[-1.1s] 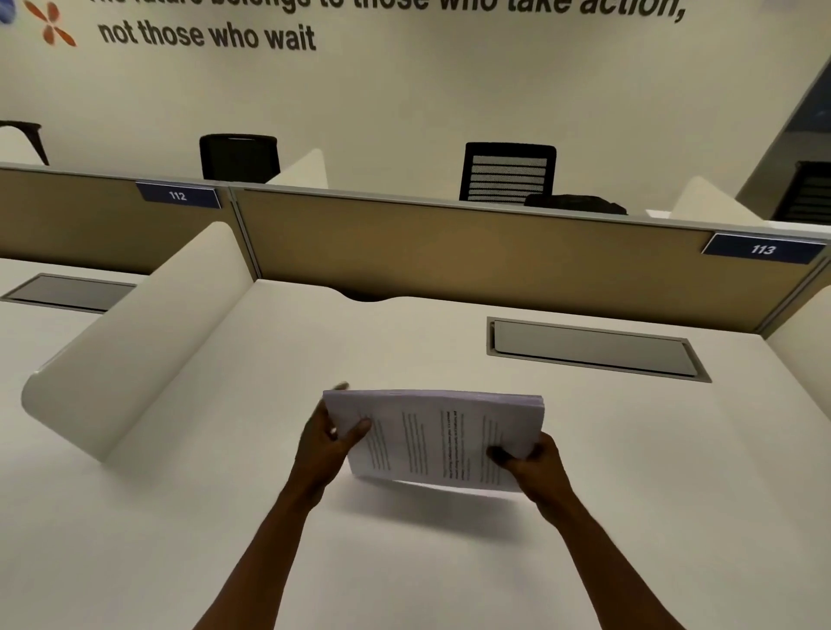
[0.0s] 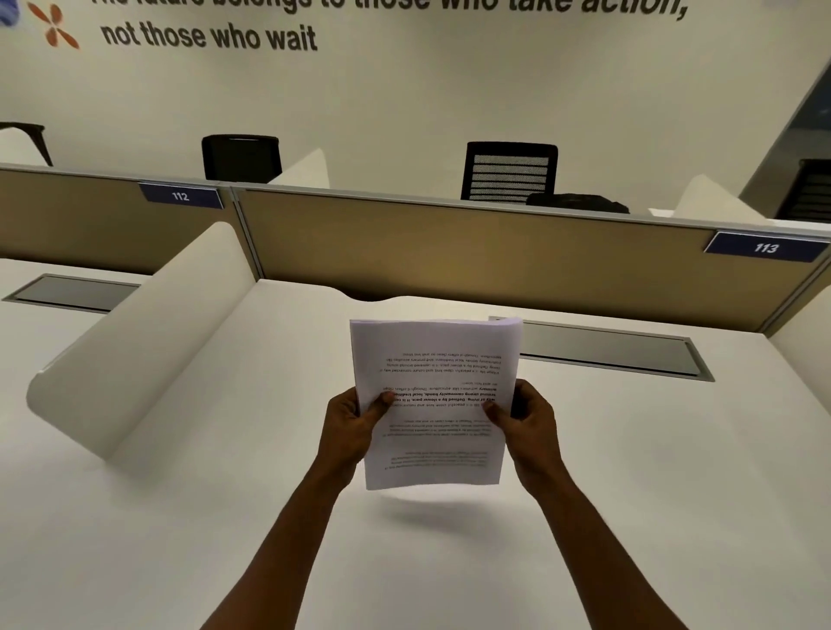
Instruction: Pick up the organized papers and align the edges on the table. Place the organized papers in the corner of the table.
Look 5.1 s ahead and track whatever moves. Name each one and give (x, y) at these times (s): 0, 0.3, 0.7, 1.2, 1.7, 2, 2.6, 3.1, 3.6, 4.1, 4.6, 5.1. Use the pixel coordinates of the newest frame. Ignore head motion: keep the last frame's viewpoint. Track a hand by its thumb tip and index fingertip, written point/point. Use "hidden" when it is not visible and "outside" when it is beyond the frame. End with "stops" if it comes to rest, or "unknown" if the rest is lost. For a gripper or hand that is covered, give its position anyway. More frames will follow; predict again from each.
stack of printed white papers: (435, 405) (435, 417) (440, 416) (437, 413) (427, 397) (426, 389) (422, 438) (419, 436) (406, 423) (410, 423) (415, 450) (383, 430)
left hand: (391, 391)/(394, 391) (391, 406)/(395, 402) (393, 412)/(395, 400) (390, 401)/(382, 382) (395, 364)/(405, 354) (361, 362)/(365, 356) (351, 431)/(354, 421) (347, 434)/(351, 422) (336, 431)/(338, 422) (366, 460)/(362, 450) (351, 444)/(353, 418) (328, 401)/(320, 362)
right hand: (483, 404)/(487, 389) (479, 420)/(483, 405) (477, 427)/(479, 405) (487, 418)/(485, 395) (482, 381)/(474, 375) (503, 384)/(552, 340) (480, 446)/(486, 427) (479, 454)/(485, 432) (480, 417)/(485, 403) (454, 433)/(470, 413) (461, 441)/(462, 416) (430, 412)/(431, 387)

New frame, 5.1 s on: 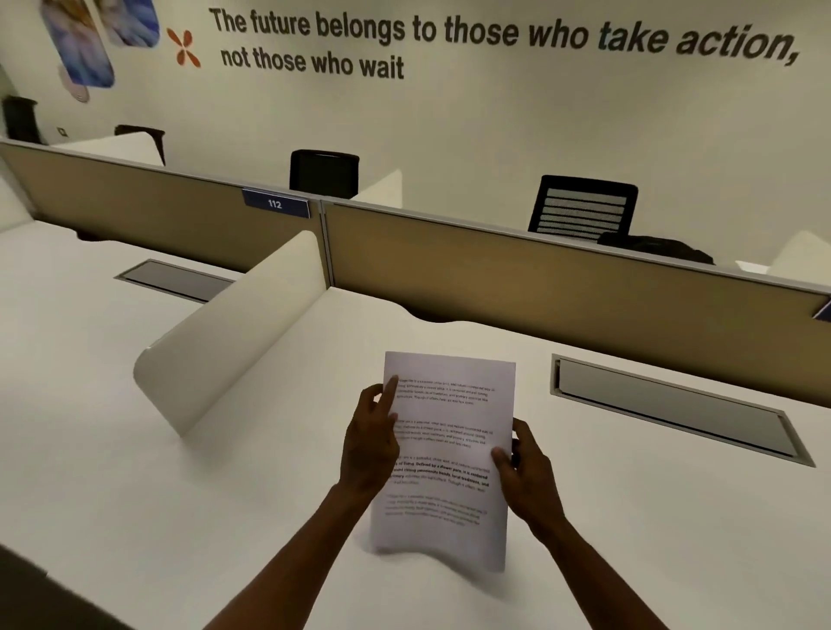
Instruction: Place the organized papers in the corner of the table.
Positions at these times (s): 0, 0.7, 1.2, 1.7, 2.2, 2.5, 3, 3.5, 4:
stack of printed white papers: (445, 457) (371, 439) (362, 413) (351, 362) (340, 329) (342, 325) (340, 326) stops
left hand: (395, 418)/(392, 378) (337, 393)/(337, 367) (337, 379)/(324, 372) (326, 340)/(316, 334) (314, 317)/(312, 307) (316, 309)/(311, 299) (312, 312)/(306, 302) (314, 315)/(306, 307) (316, 315)/(309, 309)
right hand: (495, 447)/(498, 422) (419, 438)/(411, 433) (405, 416)/(404, 406) (385, 366)/(386, 361) (367, 333)/(366, 333) (361, 327)/(363, 323) (349, 335)/(371, 325) (338, 335)/(364, 329) (330, 335)/(364, 328)

